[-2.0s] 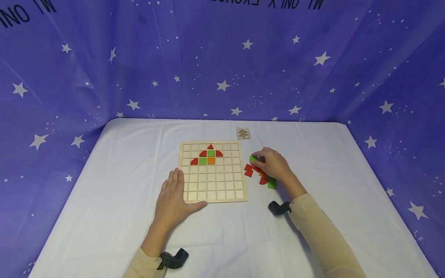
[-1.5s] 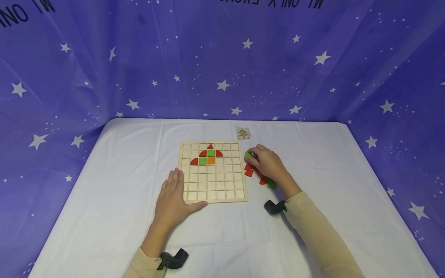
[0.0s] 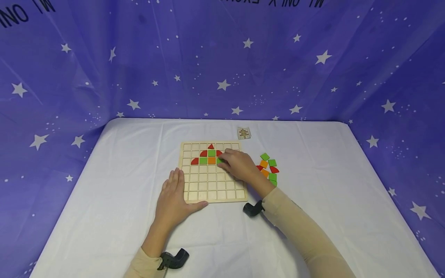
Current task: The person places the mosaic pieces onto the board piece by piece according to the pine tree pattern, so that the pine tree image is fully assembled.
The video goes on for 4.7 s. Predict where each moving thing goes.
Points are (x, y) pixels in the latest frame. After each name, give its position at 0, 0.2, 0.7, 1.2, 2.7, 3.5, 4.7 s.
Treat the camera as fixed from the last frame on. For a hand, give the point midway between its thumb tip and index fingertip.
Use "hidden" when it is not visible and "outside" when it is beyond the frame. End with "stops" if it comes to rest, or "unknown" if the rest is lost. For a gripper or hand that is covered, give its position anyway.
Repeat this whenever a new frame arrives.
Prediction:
red quarter-circle mosaic tile: (275, 170) (275, 170) (275, 170) (275, 170) hidden (276, 170) (269, 161)
right hand: (217, 163) (217, 163) (216, 162) (217, 162) (249, 162) (275, 168) (267, 164)

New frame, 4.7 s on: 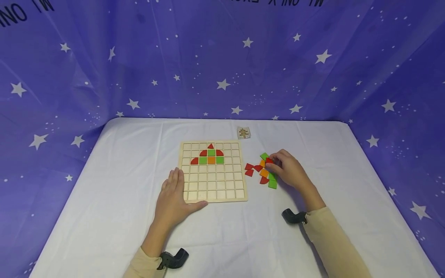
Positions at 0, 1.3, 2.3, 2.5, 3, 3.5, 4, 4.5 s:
red quarter-circle mosaic tile: (269, 161) (228, 160) stops
right hand: (267, 164) (225, 162) (224, 161) (224, 162) (226, 162) (238, 158) (262, 162) (250, 168)

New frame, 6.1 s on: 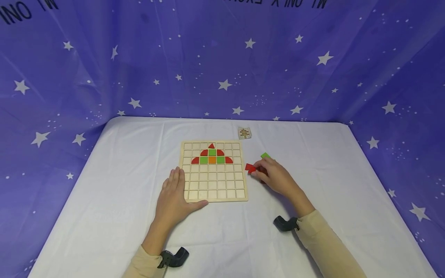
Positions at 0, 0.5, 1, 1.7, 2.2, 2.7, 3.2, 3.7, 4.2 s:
red quarter-circle mosaic tile: (252, 170) (226, 167) (207, 168) stops
right hand: (252, 173) (226, 170) (207, 170) (203, 171) (202, 170) (202, 169) (202, 170) (203, 172) (230, 166)

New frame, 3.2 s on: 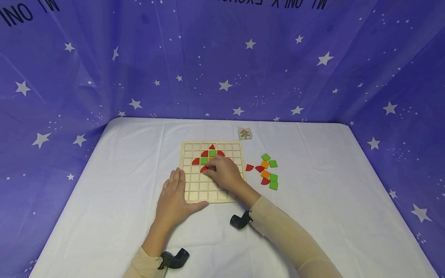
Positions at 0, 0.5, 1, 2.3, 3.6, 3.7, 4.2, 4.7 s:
green square mosaic tile: (266, 157) (266, 157) (266, 157) (270, 155) (226, 163) (221, 166) (213, 170) (213, 170)
right hand: (202, 171) (203, 173) (231, 167) (269, 156) (224, 165) (219, 168) (211, 173) (210, 172)

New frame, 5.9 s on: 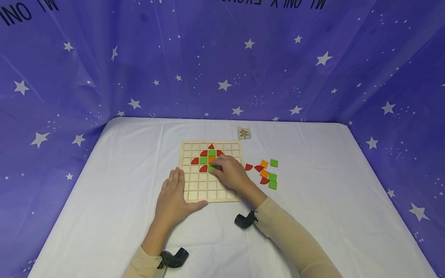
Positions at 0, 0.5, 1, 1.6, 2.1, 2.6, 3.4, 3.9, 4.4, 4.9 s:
right hand: (208, 169) (208, 170) (209, 170) (209, 170) (211, 170) (210, 170) (236, 162) (247, 167) stops

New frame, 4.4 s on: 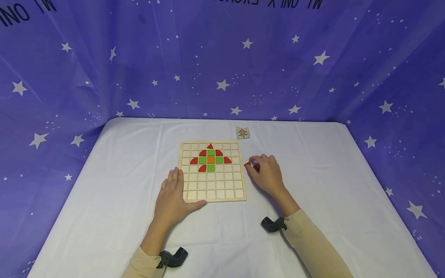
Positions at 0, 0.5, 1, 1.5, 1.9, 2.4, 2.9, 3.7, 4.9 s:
red quarter-circle mosaic tile: (248, 164) (249, 164) (245, 162) (225, 167) (220, 169) stops
right hand: (247, 164) (247, 165) (242, 163) (222, 168) (217, 171) (217, 170) (216, 170) (217, 170) (251, 172)

